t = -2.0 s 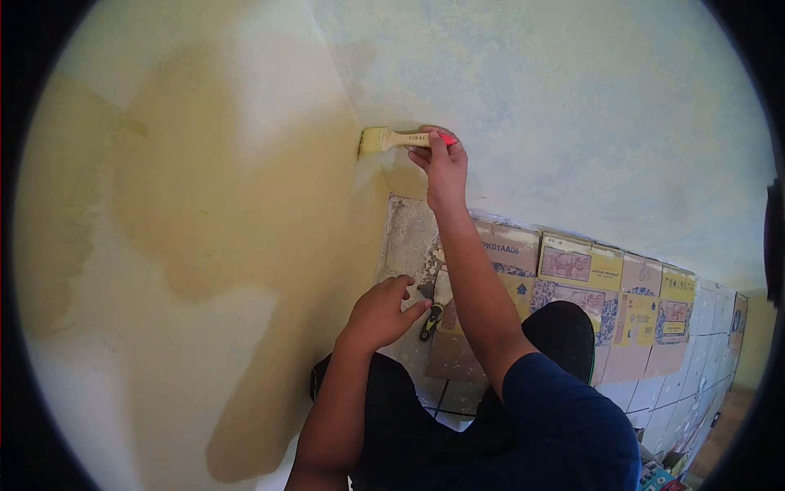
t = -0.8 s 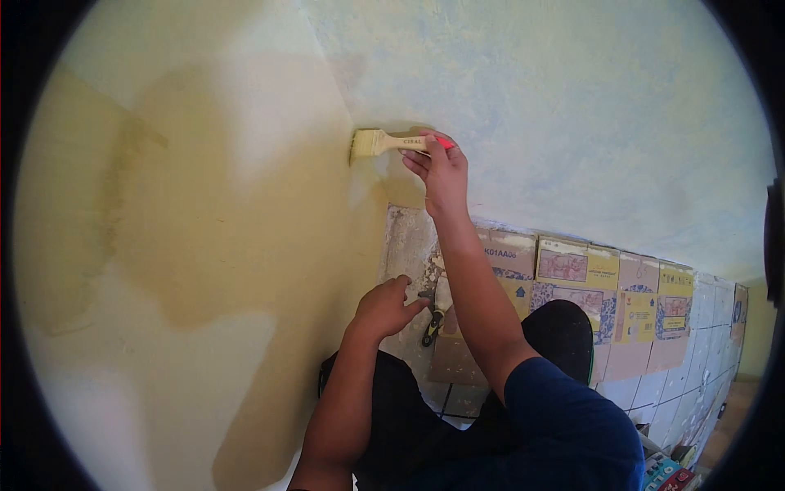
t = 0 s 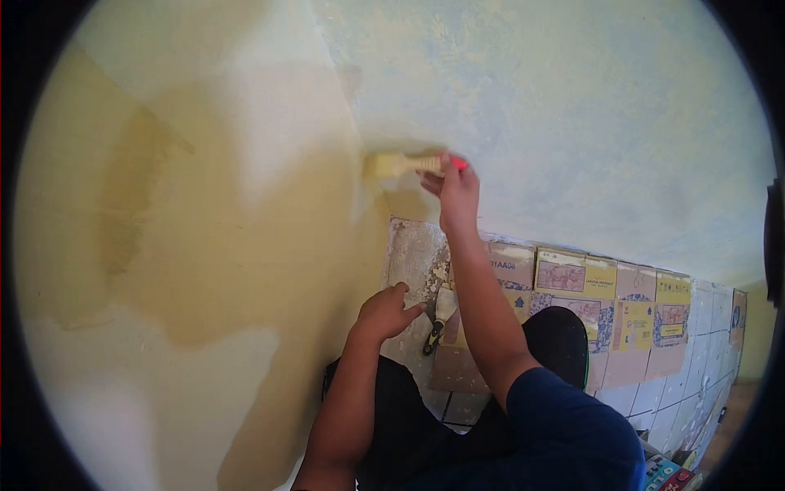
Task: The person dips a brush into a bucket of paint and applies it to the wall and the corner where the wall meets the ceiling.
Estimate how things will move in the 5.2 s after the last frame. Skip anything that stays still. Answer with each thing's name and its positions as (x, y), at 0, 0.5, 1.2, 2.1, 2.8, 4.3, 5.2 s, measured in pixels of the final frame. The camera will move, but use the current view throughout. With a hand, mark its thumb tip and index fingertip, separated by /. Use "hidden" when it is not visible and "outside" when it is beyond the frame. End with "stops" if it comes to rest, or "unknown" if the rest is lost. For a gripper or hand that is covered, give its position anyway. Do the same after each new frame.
paintbrush with red-tipped wooden handle: (412, 163) (404, 134) (389, 156) (419, 230) (416, 202) (417, 214) (411, 227)
right hand: (447, 156)/(438, 155) (442, 130)/(431, 126) (409, 176)/(406, 158) (441, 220)/(441, 225) (440, 189)/(432, 196) (427, 203)/(422, 205) (421, 217)/(418, 219)

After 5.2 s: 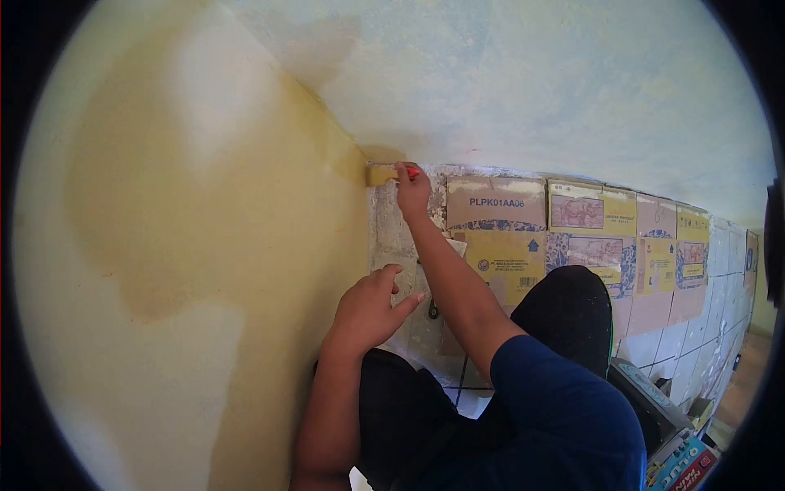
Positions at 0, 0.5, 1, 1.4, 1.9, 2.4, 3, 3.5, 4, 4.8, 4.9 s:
paintbrush with red-tipped wooden handle: (392, 174) (382, 159) (352, 109) (366, 135) (341, 86) (346, 115) (347, 112) (342, 94) outside (292, 26) (329, 75)
left hand: (420, 299)/(397, 270) (416, 294)/(392, 269) (418, 281)/(392, 259) (428, 274)/(399, 256) (423, 276)/(396, 262) (426, 277)/(399, 260) (425, 275)/(396, 256) (421, 265)/(394, 247) stops
right hand: (402, 161)/(400, 163) (391, 148)/(389, 154) (364, 85)/(359, 96) (397, 115)/(386, 123) (389, 58)/(370, 67) (358, 85)/(355, 99) (363, 87)/(363, 92) (382, 70)/(367, 79) outside outside/(328, 7) (367, 35)/(355, 49)

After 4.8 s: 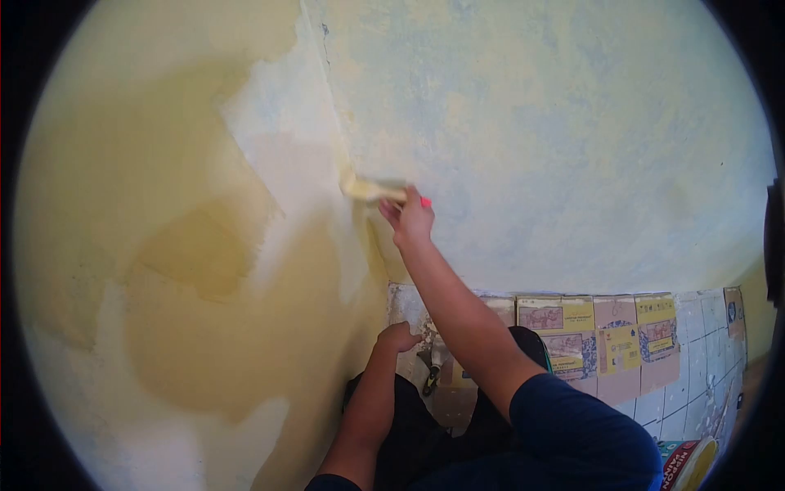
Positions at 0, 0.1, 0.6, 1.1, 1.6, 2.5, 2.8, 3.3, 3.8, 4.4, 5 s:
paintbrush with red-tipped wooden handle: (385, 193) (394, 219) (379, 132) (369, 129) (392, 202) (377, 149) outside (365, 98) (373, 129) outside (333, 49)
left hand: (423, 340)/(405, 329) (423, 341)/(404, 330) (421, 341)/(403, 331) (421, 341)/(402, 333) (419, 346)/(401, 337) (415, 320)/(402, 307) (418, 320)/(405, 307) (420, 324)/(407, 312) stops
right hand: (410, 184)/(401, 187) (414, 204)/(407, 209) (413, 127)/(400, 130) (385, 113)/(381, 122) (414, 189)/(404, 195) (394, 130)/(389, 140) outside (384, 75)/(376, 89) (395, 116)/(380, 123) outside (345, 63)/(334, 43)

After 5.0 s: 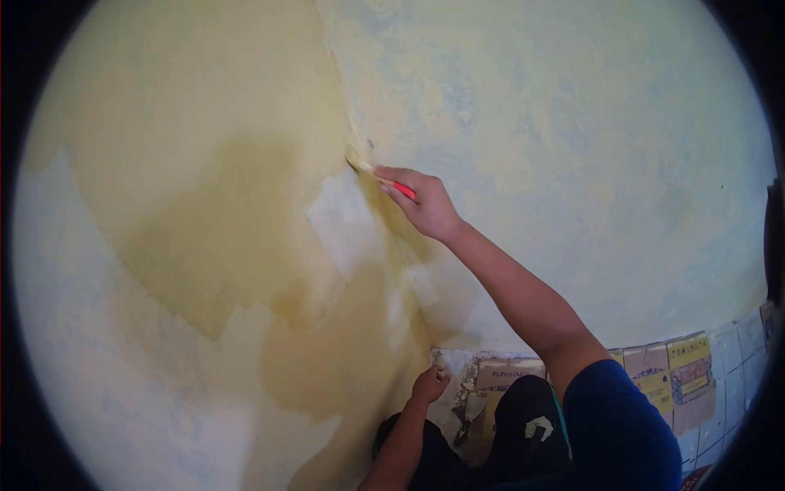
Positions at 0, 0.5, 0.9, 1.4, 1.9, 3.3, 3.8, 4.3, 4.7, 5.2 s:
paintbrush with red-tipped wooden handle: (379, 176) (395, 172) (380, 201) (386, 220) (354, 92) (415, 185) (409, 160) (393, 128) (349, 44) (344, 63)
left hand: (450, 376)/(441, 369) (452, 376)/(443, 369) (456, 375)/(448, 369) (456, 373)/(448, 367) (434, 430)/(430, 418) unknown
right hand: (387, 186)/(380, 171) (408, 166)/(400, 164) (410, 193)/(396, 192) (418, 214)/(404, 213) (405, 80)/(383, 88) (422, 170)/(420, 181) (424, 149)/(418, 160) (410, 118)/(401, 130) (388, 40)/(372, 50) (387, 57)/(371, 70)

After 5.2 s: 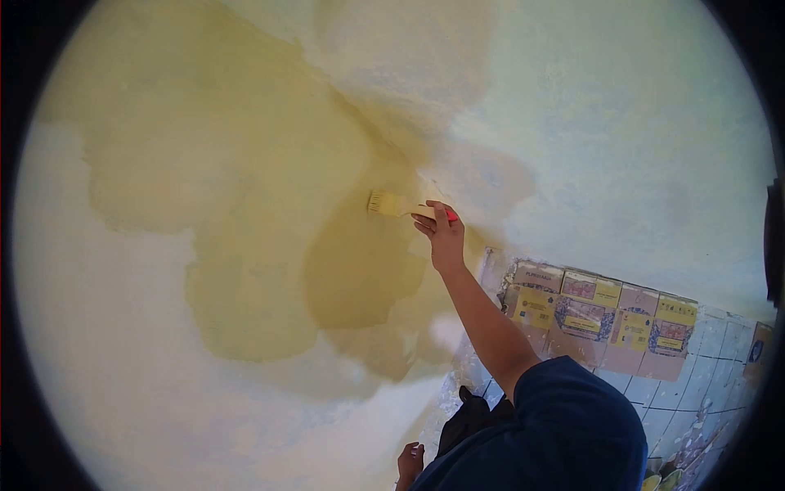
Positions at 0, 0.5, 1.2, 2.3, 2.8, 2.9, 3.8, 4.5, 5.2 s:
paintbrush with red-tipped wooden handle: (411, 209) (414, 223) (455, 280) (563, 487) (595, 461) (595, 460) (589, 435) (599, 466) (593, 460)
right hand: (439, 205)/(429, 203) (436, 219)/(428, 219) (484, 282)/(475, 277) outside (603, 472)/(604, 463) (600, 466)/(602, 459) (589, 438)/(592, 435) (598, 471)/(603, 468) (592, 468)/(595, 464)

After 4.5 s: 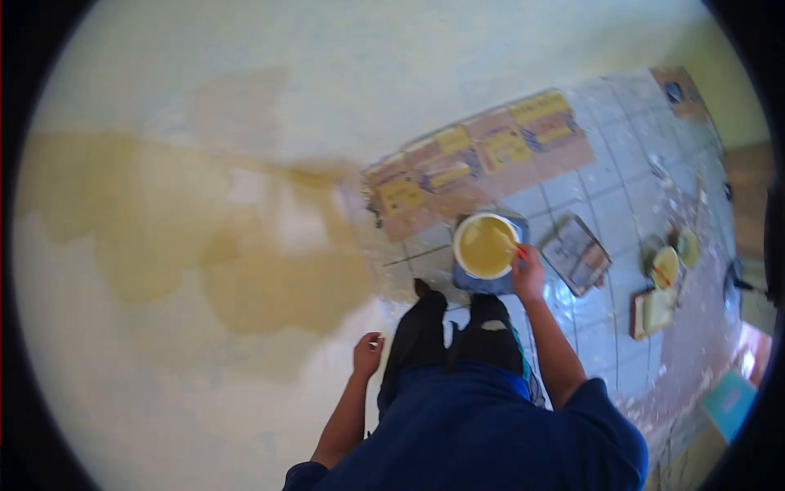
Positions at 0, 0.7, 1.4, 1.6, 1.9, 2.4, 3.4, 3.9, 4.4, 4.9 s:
paintbrush with red-tipped wooden handle: (510, 247) (500, 248) (511, 254) (512, 256) (519, 240) (337, 191) (292, 168) (254, 165) (280, 167) (316, 178)
left hand: (383, 339)/(379, 334) (380, 345)/(376, 343) (373, 338)/(372, 335) (371, 332)/(369, 328) (350, 318)/(352, 317) (299, 275)/(304, 276) (325, 260)/(329, 260) (328, 266)/(330, 267) (329, 264)/(333, 264) (335, 262)/(339, 262)
right hand: (516, 254)/(519, 246) (508, 257)/(509, 250) (516, 262)/(518, 256) (534, 259)/(532, 256) (541, 253)/(533, 250) (352, 186)/(349, 187) (298, 163)/(298, 164) (266, 158)/(263, 160) (287, 162)/(286, 163) (317, 174)/(318, 175)

